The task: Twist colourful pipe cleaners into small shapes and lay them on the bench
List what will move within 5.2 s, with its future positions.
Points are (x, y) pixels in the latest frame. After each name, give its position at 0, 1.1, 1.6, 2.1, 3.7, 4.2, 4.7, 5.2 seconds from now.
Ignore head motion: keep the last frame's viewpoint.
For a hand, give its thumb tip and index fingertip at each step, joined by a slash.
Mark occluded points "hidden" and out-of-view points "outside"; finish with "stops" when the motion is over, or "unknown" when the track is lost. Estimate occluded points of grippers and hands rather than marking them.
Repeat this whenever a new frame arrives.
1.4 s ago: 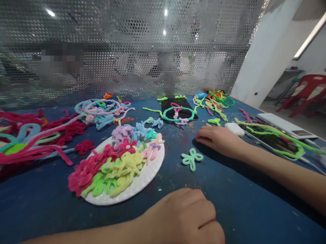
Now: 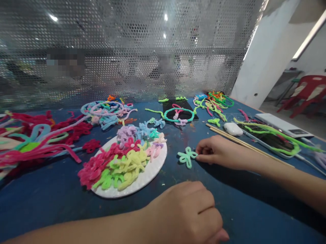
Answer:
teal pipe cleaner ring: (179, 115) (179, 115) (179, 115) (176, 105) (203, 164) (192, 121) (180, 106) (177, 115)
mint green pipe cleaner flower: (187, 157) (187, 136) (184, 136) (186, 132) (199, 163) (188, 151) (177, 128) (186, 131)
small lilac pipe cleaner shape: (181, 123) (181, 123) (181, 123) (183, 120) (218, 182) (195, 138) (175, 116) (189, 120)
left hand: (232, 238)/(210, 230) (220, 230)/(209, 222) unknown
right hand: (195, 159)/(199, 161) (182, 128)/(181, 125) (188, 122)/(183, 120) (189, 112)/(186, 115) (189, 137)/(190, 137) (199, 112)/(204, 116) (186, 101)/(188, 101) (183, 106)/(182, 107)

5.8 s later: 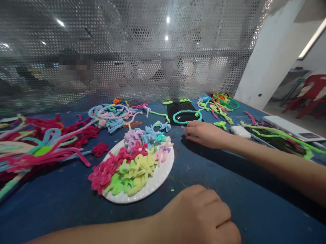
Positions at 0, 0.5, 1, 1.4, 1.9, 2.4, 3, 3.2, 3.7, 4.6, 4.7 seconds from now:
left hand: (241, 241)/(224, 235) (241, 237)/(223, 234) (241, 234)/(224, 232) outside/(223, 235) outside/(224, 235) outside/(223, 239) outside/(222, 239) outside/(222, 239) outside/(221, 240) outside/(222, 238) outside/(221, 239)
right hand: (188, 138)/(190, 141) (186, 95)/(187, 101) (179, 104)/(183, 105) (194, 118)/(200, 124) (195, 121)/(200, 125) (198, 133)/(194, 137) (197, 134)/(195, 131) (196, 131)/(194, 131) (228, 96)/(227, 85) (197, 129)/(199, 133) (197, 129)/(200, 133)

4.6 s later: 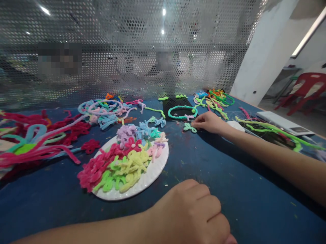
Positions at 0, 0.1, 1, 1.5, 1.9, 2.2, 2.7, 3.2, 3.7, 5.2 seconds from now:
left hand: (241, 243)/(213, 231) (242, 243)/(213, 232) outside/(211, 231) (215, 194)/(211, 196) (187, 153)/(196, 155) (163, 150)/(182, 155) (169, 145)/(176, 166) (170, 149)/(184, 154) (173, 150)/(188, 155) (159, 132)/(158, 135)
right hand: (192, 125)/(193, 129) (191, 125)/(194, 129) (199, 142)/(203, 142) (213, 190)/(197, 180) (213, 142)/(213, 147) (213, 125)/(221, 137) (233, 121)/(235, 107) (212, 171)/(207, 173) (209, 227)/(189, 213) (195, 169)/(195, 181)

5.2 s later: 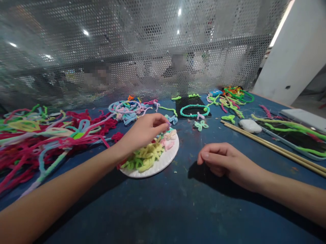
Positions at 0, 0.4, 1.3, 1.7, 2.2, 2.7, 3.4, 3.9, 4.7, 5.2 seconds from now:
light blue pipe cleaner loop shape: hidden hidden hidden hidden hidden (149, 117) (191, 148) (193, 150) (201, 164) (203, 165)
left hand: (169, 126)/(169, 128) (169, 128)/(171, 124) (155, 122)/(158, 124) (152, 124)/(159, 121) (154, 127)/(162, 120) (149, 114)/(154, 108) (191, 152)/(181, 157) (192, 155)/(184, 160) (196, 171)/(196, 177) (198, 167)/(192, 168)
right hand: (198, 157)/(199, 168) (197, 158)/(200, 170) (194, 161)/(197, 173) (193, 161)/(196, 174) (193, 162)/(197, 175) (194, 163)/(198, 175) (209, 157)/(216, 177) (204, 162)/(207, 180) (199, 152)/(199, 171) (210, 140)/(210, 145)

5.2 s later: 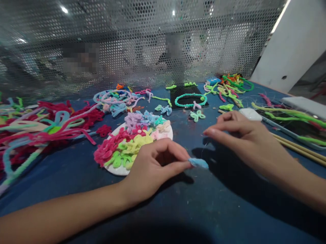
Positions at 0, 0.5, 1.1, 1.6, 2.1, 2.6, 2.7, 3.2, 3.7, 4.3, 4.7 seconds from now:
light blue pipe cleaner loop shape: (198, 163) (197, 167) (199, 176) (196, 165) (195, 164) (197, 169) (198, 170) (199, 167) (193, 164) (196, 168) (206, 134)
left hand: (192, 164)/(185, 167) (192, 163)/(193, 165) (190, 166)/(192, 175) (191, 162)/(190, 162) (189, 163)/(192, 160) (189, 164)/(193, 162) (188, 165)/(193, 164) (195, 175)/(196, 180) (197, 178)/(198, 173) (189, 174)/(190, 182) (188, 155)/(185, 153)
right hand: (207, 132)/(206, 138) (217, 147)/(208, 148) (220, 165)/(205, 167) (205, 165)/(199, 171) (203, 161)/(188, 160) (204, 165)/(201, 175) (204, 164)/(201, 175) (206, 160)/(197, 168) (207, 167)/(197, 171) (206, 164)/(196, 166) (217, 138)/(209, 139)

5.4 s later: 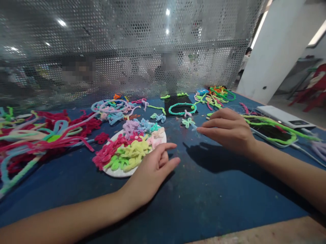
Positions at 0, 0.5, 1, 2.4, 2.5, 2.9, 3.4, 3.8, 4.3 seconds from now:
light blue pipe cleaner loop shape: (195, 129) (193, 136) (192, 138) (199, 135) stops
left hand: (181, 159)/(180, 152) (182, 193)/(210, 191) (190, 181)/(194, 194) (173, 156)/(179, 166) (167, 146)/(174, 157) (153, 132)/(160, 137) (160, 136)/(166, 144) (166, 141)/(170, 150) (176, 154)/(181, 164)
right hand: (204, 132)/(197, 133) (202, 139)/(196, 138) (202, 143)/(194, 143) (182, 184)/(170, 162) (186, 167)/(187, 169) (204, 118)/(208, 130) (239, 89)/(216, 104) (205, 129)/(203, 123) (188, 157)/(187, 162)

